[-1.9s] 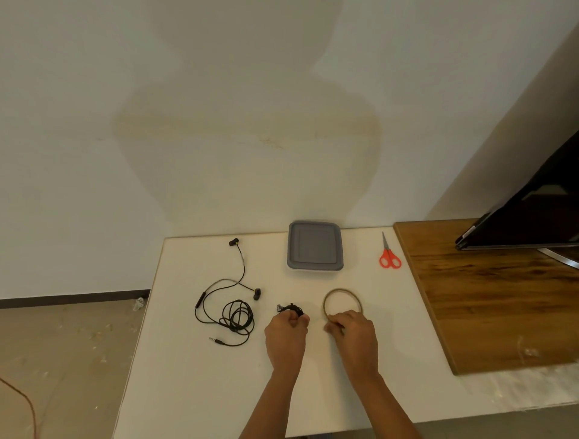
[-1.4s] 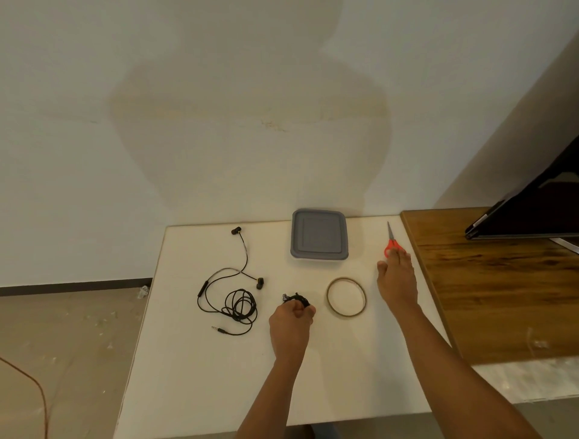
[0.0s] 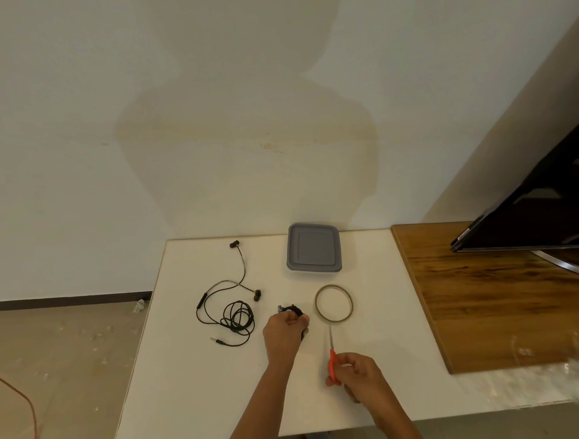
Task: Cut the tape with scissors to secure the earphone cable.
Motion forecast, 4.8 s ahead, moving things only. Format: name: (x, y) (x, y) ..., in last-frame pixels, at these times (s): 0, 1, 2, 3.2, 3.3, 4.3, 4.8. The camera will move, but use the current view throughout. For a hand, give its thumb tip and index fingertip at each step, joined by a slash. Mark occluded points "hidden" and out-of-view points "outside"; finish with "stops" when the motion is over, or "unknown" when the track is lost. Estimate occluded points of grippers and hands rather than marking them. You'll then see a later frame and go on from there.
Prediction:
coiled black earphones: (293, 314) (287, 313) (284, 343) outside outside outside outside
red-handled scissors: (333, 359) (318, 340) (324, 370) stops
left hand: (307, 317)/(304, 331) (297, 314)/(301, 327) (295, 316)/(313, 333) outside outside outside outside
right hand: (331, 366)/(327, 369) (317, 344)/(317, 347) (316, 312)/(306, 316) outside outside outside outside

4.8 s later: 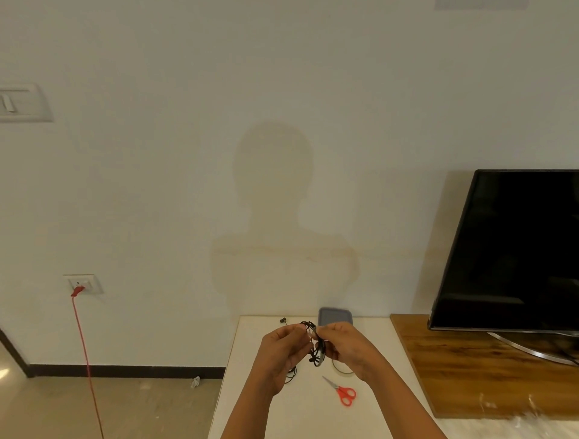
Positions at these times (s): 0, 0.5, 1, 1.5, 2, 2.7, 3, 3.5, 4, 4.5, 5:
coiled black earphones: (314, 344) (314, 343) (313, 334) (313, 335) (307, 359) (299, 360) (300, 363) (304, 361) (302, 362) (303, 358) (307, 357)
left hand: (306, 332)/(309, 332) (310, 345)/(298, 337) (310, 338)/(307, 337) (291, 332)/(296, 333) (305, 346)/(311, 350) (296, 341)/(303, 341) (299, 342)/(307, 342) (299, 343)/(299, 344) (294, 342)/(299, 345) (298, 338)/(301, 342) (302, 337)/(305, 342)
right hand: (314, 329)/(313, 342) (315, 333)/(312, 343) (317, 330)/(310, 336) (306, 341)/(305, 343) (311, 340)/(305, 350) (312, 339)/(314, 333) (298, 340)/(299, 340) (310, 345)/(304, 348) (309, 346)/(300, 357) (302, 346)/(302, 356) (314, 339)/(307, 349)

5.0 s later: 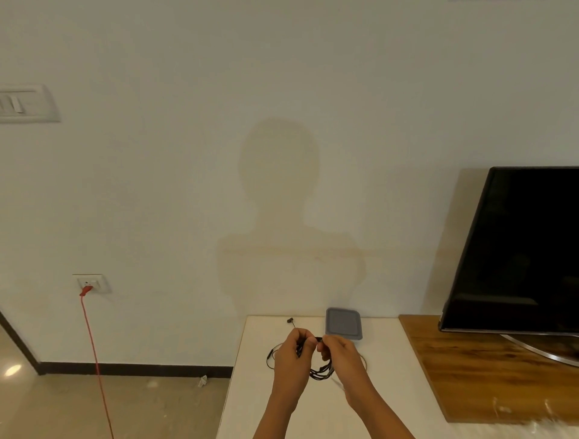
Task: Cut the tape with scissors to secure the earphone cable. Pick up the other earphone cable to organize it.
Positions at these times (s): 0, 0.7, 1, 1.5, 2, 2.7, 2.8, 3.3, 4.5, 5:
coiled black earphones: (318, 360) (323, 371) (329, 375) (322, 396) (318, 409) stops
loose black earphones: (272, 356) (272, 356) (272, 356) (272, 356) (272, 356) (294, 347) (296, 341) (310, 321) (306, 325) (291, 353)
left hand: (311, 339)/(315, 345) (318, 350)/(321, 352) (322, 353)/(325, 354) (306, 396)/(314, 387) (304, 408)/(308, 401) (293, 359)/(296, 364) (297, 352)/(300, 360) (302, 332)/(304, 344) (296, 329)/(290, 342) (296, 283)/(317, 294)
right hand: (324, 342)/(317, 353) (330, 351)/(321, 361) (334, 355)/(326, 363) (334, 393)/(335, 390) (332, 397)/(326, 397) (327, 390)/(325, 398) (325, 373)/(325, 383) (330, 321)/(326, 319) (341, 273)/(330, 279) (305, 289)/(297, 297)

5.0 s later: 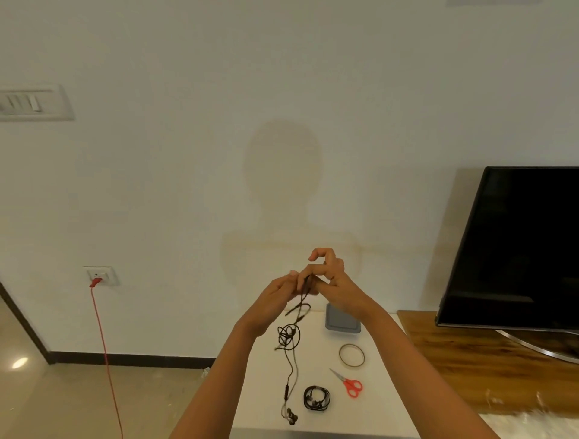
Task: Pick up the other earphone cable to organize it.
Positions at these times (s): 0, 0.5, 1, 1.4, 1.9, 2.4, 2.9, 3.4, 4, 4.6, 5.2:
loose black earphones: (290, 333) (321, 348) (328, 335) (333, 337) (325, 320) (319, 299) (299, 319) (292, 317) (295, 314) (288, 307) (286, 302)
left hand: (297, 273)/(316, 284) (247, 260)/(254, 268) (276, 275)/(275, 269) (283, 281)/(310, 286) (299, 299)/(308, 312) (248, 291)/(251, 295) (177, 310)/(184, 311) (239, 287)/(243, 292) (287, 264)/(294, 274) (248, 259)/(260, 265) (260, 294)/(241, 311)
right hand: (305, 278)/(297, 285) (312, 313)/(306, 322) (320, 311)/(319, 319) (309, 320)/(311, 322) (314, 312)/(312, 305) (373, 300)/(372, 300) (405, 320)/(409, 314) (347, 319)/(344, 310) (297, 289)/(287, 282) (288, 319)/(289, 316) (307, 301)/(312, 313)

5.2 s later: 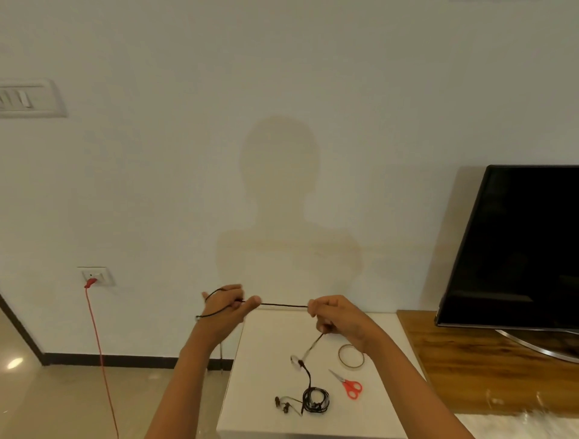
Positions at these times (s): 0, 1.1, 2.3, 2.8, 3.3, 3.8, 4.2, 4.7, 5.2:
loose black earphones: (286, 306) (297, 308) (293, 317) (293, 321) (292, 325) (288, 300) (287, 282) (281, 274) (280, 272)
left hand: (258, 297)/(239, 314) (277, 318)/(282, 335) (293, 326)/(292, 329) (300, 330)/(297, 331) (293, 330)/(292, 328) (278, 278)/(275, 281) (274, 255)/(271, 259) (265, 236)/(263, 240) (263, 233)/(261, 238)
right hand: (307, 303)/(312, 316) (316, 289)/(317, 302) (310, 316)/(308, 310) (298, 322)/(297, 320) (298, 336)/(298, 337) (305, 335)/(314, 365) (307, 359)/(311, 387) (313, 393)/(307, 406) (312, 378)/(309, 387)

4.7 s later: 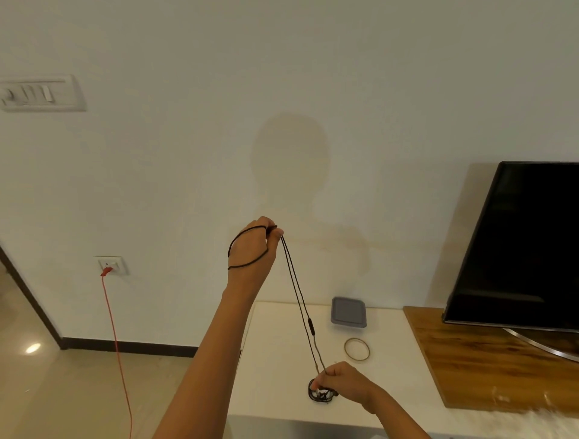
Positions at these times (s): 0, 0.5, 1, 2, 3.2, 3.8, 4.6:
loose black earphones: (290, 264) (289, 263) (288, 262) (290, 258) (288, 317) (299, 324) (305, 306)
left hand: (276, 227)/(274, 231) (274, 224)/(271, 229) (271, 226)/(269, 231) (290, 247)/(286, 249) (284, 266)/(291, 277) (300, 276)/(306, 285) (310, 261)/(320, 283)
right hand: (318, 381)/(313, 392) (318, 366)/(315, 375) (316, 360)/(322, 353) (310, 319)/(313, 308) (365, 315)/(363, 318) (371, 338)/(369, 337) (310, 304)/(304, 282)

